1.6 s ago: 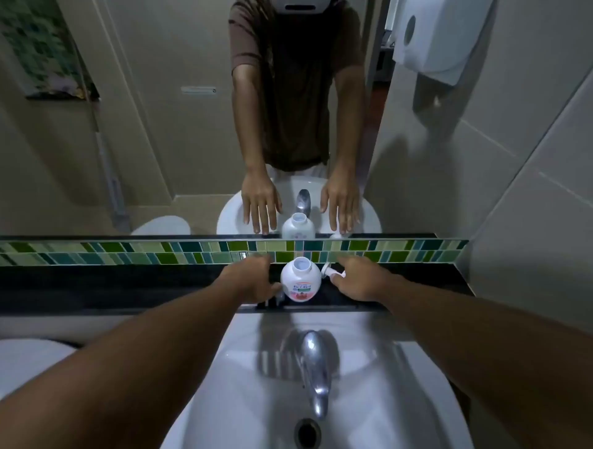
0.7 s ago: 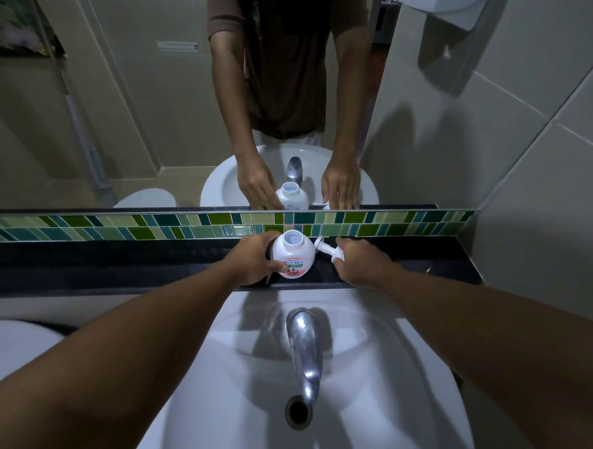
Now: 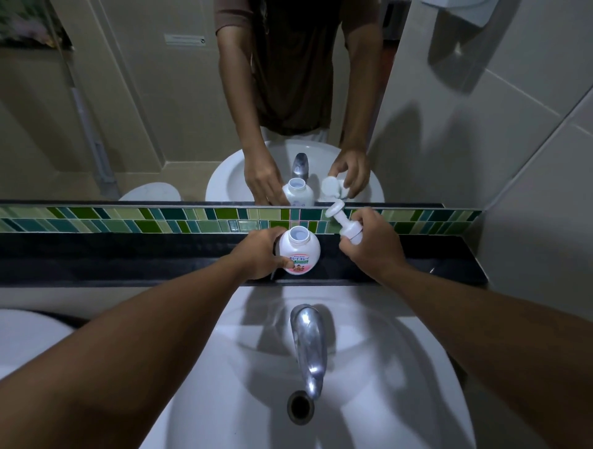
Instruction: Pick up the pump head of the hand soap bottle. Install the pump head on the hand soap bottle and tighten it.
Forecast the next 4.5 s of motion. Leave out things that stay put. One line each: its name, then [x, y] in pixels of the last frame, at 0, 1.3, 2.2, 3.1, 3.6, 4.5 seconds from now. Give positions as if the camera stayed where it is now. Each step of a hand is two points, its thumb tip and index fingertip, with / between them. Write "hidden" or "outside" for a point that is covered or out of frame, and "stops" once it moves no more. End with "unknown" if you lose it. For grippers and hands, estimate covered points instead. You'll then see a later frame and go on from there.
white soap pump head: [346, 223] [303, 213] [301, 225] stops
right hand: [345, 240]/[355, 227] [295, 234]/[303, 215] [281, 244]/[304, 228] [284, 237]/[310, 233] [299, 243]/[297, 227] [297, 236]/[304, 229]

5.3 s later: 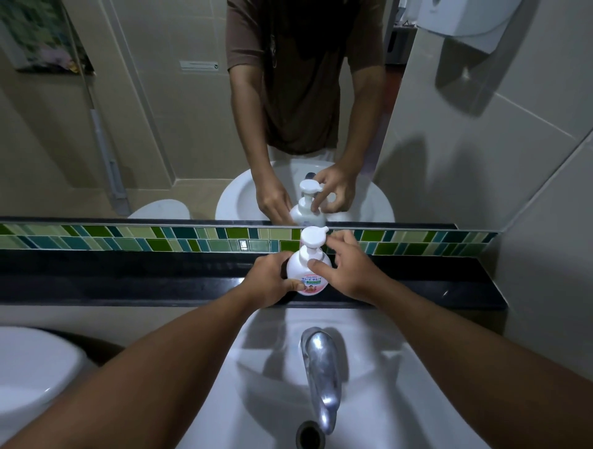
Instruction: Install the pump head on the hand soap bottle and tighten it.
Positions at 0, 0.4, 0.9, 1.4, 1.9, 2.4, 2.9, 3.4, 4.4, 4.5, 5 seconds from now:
right hand: [309, 263]/[313, 241] [297, 260]/[319, 252] [312, 262]/[311, 239] [306, 262]/[313, 246] [302, 260]/[312, 245] [311, 263]/[312, 244] [301, 251]/[310, 218] [305, 246]/[310, 223] stops

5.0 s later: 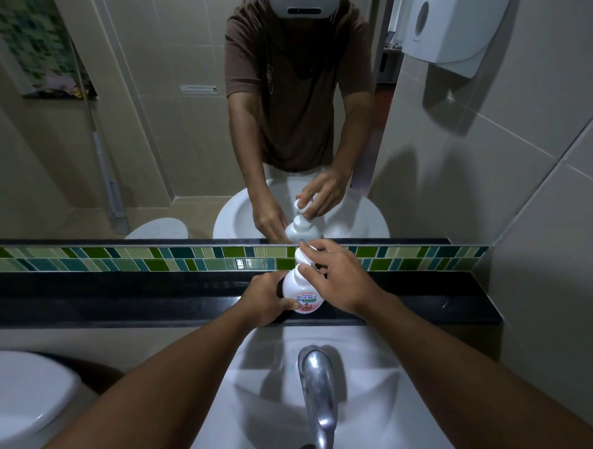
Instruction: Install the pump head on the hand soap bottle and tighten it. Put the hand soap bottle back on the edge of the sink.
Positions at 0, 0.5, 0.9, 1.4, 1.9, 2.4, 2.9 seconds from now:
left hand: [300, 305]/[298, 279] [301, 305]/[298, 278] [302, 306]/[298, 278] [300, 306]/[296, 276] [301, 307]/[296, 278] [302, 308]/[296, 277] [288, 306]/[275, 262]
right hand: [302, 264]/[302, 242] [304, 264]/[303, 242] [303, 264]/[304, 241] [305, 269]/[312, 232] [320, 306]/[325, 268] [317, 307]/[326, 264] [325, 307]/[332, 267]

